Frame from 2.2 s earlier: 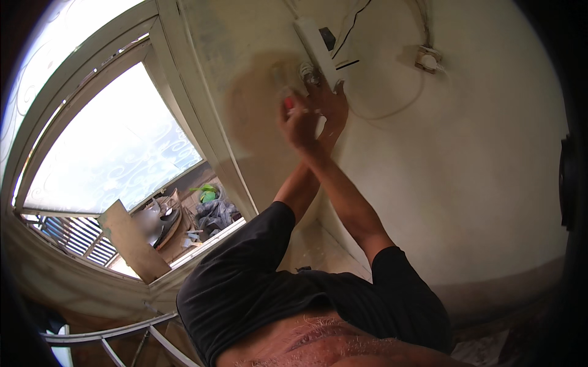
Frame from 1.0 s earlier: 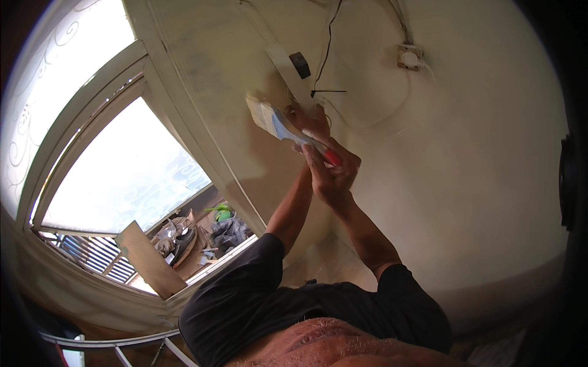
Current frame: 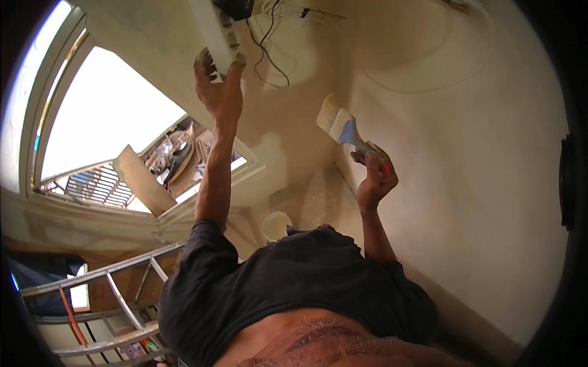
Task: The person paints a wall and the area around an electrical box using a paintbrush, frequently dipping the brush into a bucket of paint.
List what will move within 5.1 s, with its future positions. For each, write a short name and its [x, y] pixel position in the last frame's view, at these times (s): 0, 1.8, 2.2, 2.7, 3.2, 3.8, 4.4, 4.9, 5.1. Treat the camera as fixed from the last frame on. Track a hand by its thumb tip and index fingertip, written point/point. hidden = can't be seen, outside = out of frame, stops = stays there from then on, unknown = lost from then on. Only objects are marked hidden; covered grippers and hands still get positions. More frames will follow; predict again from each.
paintbrush with blue and red handle: [350, 135] [285, 220] [288, 222] [297, 225] [289, 203] [362, 122] [396, 103] [369, 131] [313, 78]
white power strip with black adapter: [217, 28] hidden hidden hidden outside outside outside outside outside
left hand: [238, 63]/[216, 51] [293, 266]/[296, 265] [290, 266]/[294, 264] [292, 268]/[295, 266] [221, 225]/[219, 219] [270, 34]/[245, 29] [320, 2]/[285, 2] outside outside
right hand: [372, 154]/[371, 144] [286, 222]/[287, 218] [289, 224]/[291, 221] [294, 220]/[298, 219] [300, 195]/[298, 198] [390, 132]/[381, 129] [426, 125]/[413, 122] [390, 150]/[387, 145] [341, 101]/[333, 100]

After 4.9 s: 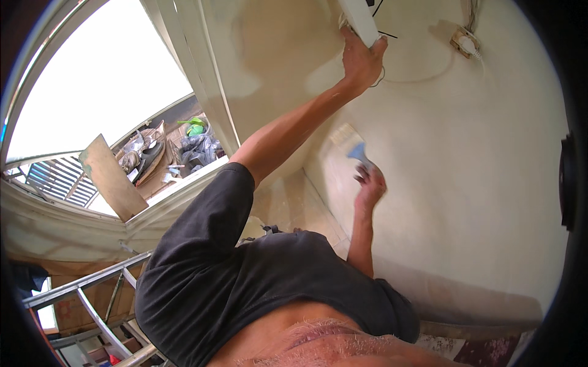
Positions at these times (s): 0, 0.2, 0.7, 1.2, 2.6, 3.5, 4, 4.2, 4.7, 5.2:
paintbrush with blue and red handle: [356, 150] [320, 100] [316, 70] [315, 151] [327, 150] [345, 31] [297, 39] [370, 37] [256, 55] [293, 42]
white power strip with black adapter: [356, 13] [371, 12] [362, 7] [325, 2] [348, 6] outside [367, 2] [387, 2] [374, 2] outside
left hand: [385, 41]/[355, 28] [399, 40]/[370, 29] [392, 41]/[355, 30] [353, 35]/[324, 31] [376, 36]/[341, 26] [398, 24]/[366, 25] [400, 27]/[368, 22] [419, 32]/[387, 26] [404, 27]/[375, 22] [399, 27]/[369, 22]
right hand: [374, 168]/[370, 163] [342, 124]/[334, 122] [336, 87]/[330, 85] [336, 159]/[331, 159] [347, 161]/[341, 157] [346, 42]/[352, 36] [309, 48]/[314, 46] [374, 45]/[378, 44] [276, 65]/[278, 57] [290, 54]/[293, 52]

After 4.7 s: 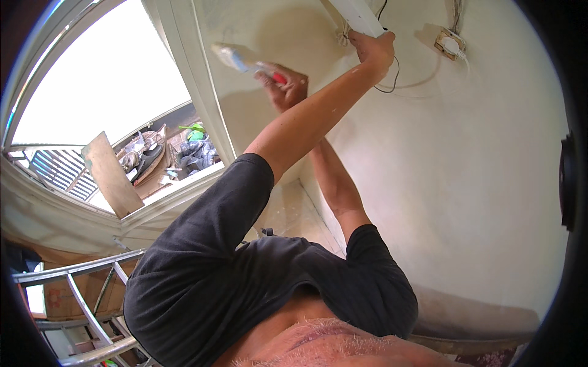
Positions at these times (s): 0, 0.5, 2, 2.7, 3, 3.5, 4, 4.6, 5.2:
paintbrush with blue and red handle: [243, 63] [279, 52] [355, 40] [339, 31] [274, 28] [282, 32] [189, 69] [259, 54] [323, 50]
white power strip with black adapter: [356, 11] [347, 9] [351, 4] outside [344, 1] outside outside outside outside
left hand: [387, 34]/[360, 31] [382, 34]/[354, 32] [398, 36]/[369, 28] [350, 58]/[375, 40] [359, 51]/[380, 42] [352, 38]/[352, 16] [359, 20]/[336, 27] [370, 25]/[346, 22] [382, 34]/[357, 28]
right hand: [260, 72]/[262, 66] [276, 63]/[279, 62] [340, 44]/[349, 42] [325, 48]/[331, 45] [261, 50]/[268, 43] [279, 53]/[283, 47] [202, 82]/[209, 75] [299, 71]/[308, 63] [316, 72]/[322, 71]

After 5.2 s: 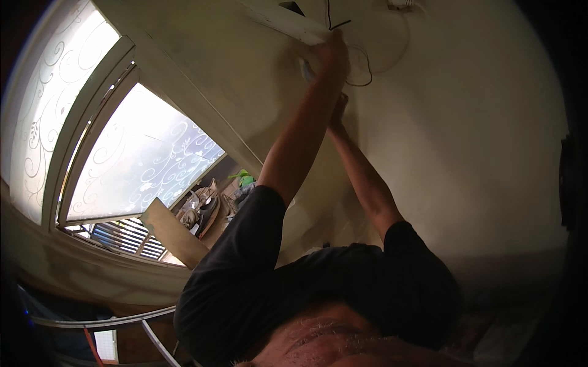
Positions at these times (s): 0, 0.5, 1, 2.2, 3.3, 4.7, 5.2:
paintbrush with blue and red handle: [308, 71] [324, 165] [334, 172] [334, 231] [277, 239] [248, 219] [256, 215]
white power strip with black adapter: [289, 23] [271, 39] [259, 64] hidden hidden [259, 66] [259, 66]
white paint bucket: hidden hidden [314, 256] [314, 256] [281, 253] [269, 218] [277, 209]
left hand: [341, 31]/[321, 37] [316, 61]/[302, 62] [299, 91]/[269, 87] [326, 286]/[326, 289] [276, 268]/[274, 269] [241, 233]/[240, 238] [247, 222]/[247, 225]
right hand: [311, 92]/[316, 88] [337, 162]/[337, 165] [348, 172]/[347, 175] [338, 223]/[339, 226] [286, 240]/[281, 236] [254, 227]/[256, 225] [264, 224]/[267, 221]

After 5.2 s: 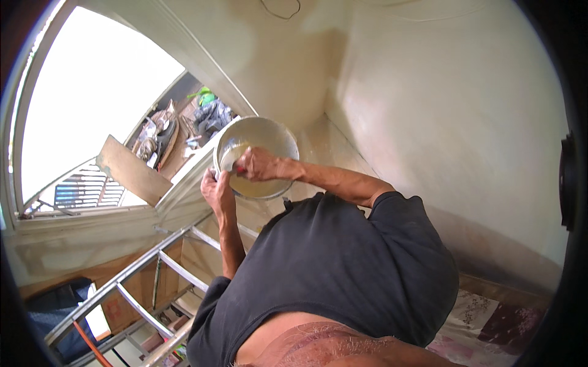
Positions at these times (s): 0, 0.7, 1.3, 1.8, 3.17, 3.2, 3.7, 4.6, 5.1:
paintbrush with blue and red handle: [231, 161] [253, 151] [262, 150] [278, 162] [288, 163] [288, 164] [311, 150] [336, 149] [340, 139]
white power strip with black adapter: [272, 1] [272, 1] [272, 1] [272, 1] [272, 1] [272, 1] [272, 1] outside outside
white paint bucket: [256, 158] [256, 159] [252, 168] [272, 184] [269, 195] stops
left hand: [224, 173]/[223, 176] [232, 169]/[234, 178] [226, 184]/[234, 186] [265, 198]/[269, 196] [267, 210]/[270, 210] [262, 209]/[265, 209] [235, 93]/[229, 80] [297, 26]/[298, 22] [296, 11]/[303, 1]
right hand: [240, 172]/[242, 168] [266, 137]/[264, 141] [277, 134]/[275, 139] [291, 151]/[289, 155] [299, 157]/[294, 160] [300, 156]/[295, 159] [329, 150]/[325, 150] [354, 154]/[346, 153] [360, 144]/[352, 142]

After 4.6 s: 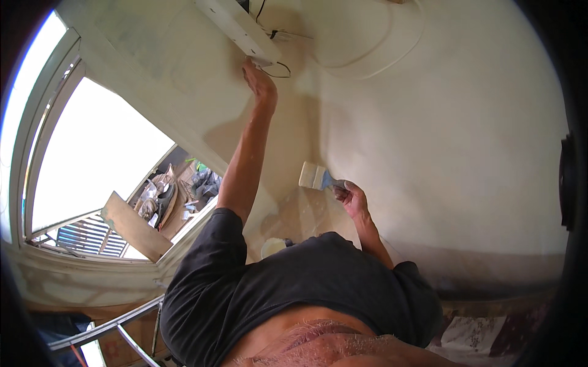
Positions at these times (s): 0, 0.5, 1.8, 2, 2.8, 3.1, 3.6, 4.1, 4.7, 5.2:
paintbrush with blue and red handle: [327, 180] [329, 167] [290, 45] [289, 41] [288, 40] [245, 66] [284, 38] [248, 70] [212, 100] [264, 47]
white power strip with black adapter: [237, 26] [226, 18] outside outside outside outside outside outside outside outside
left hand: [245, 56]/[252, 54] [240, 43]/[249, 33] outside/[272, 22] outside/[272, 20] outside/[271, 16] stops
right hand: [348, 182]/[340, 182] [351, 168]/[343, 168] [297, 68]/[303, 59] [297, 67]/[303, 58] [294, 66]/[299, 62] [253, 87]/[254, 74] [289, 61]/[291, 51] [257, 94]/[258, 82] [223, 111]/[225, 100] [265, 71]/[269, 60]

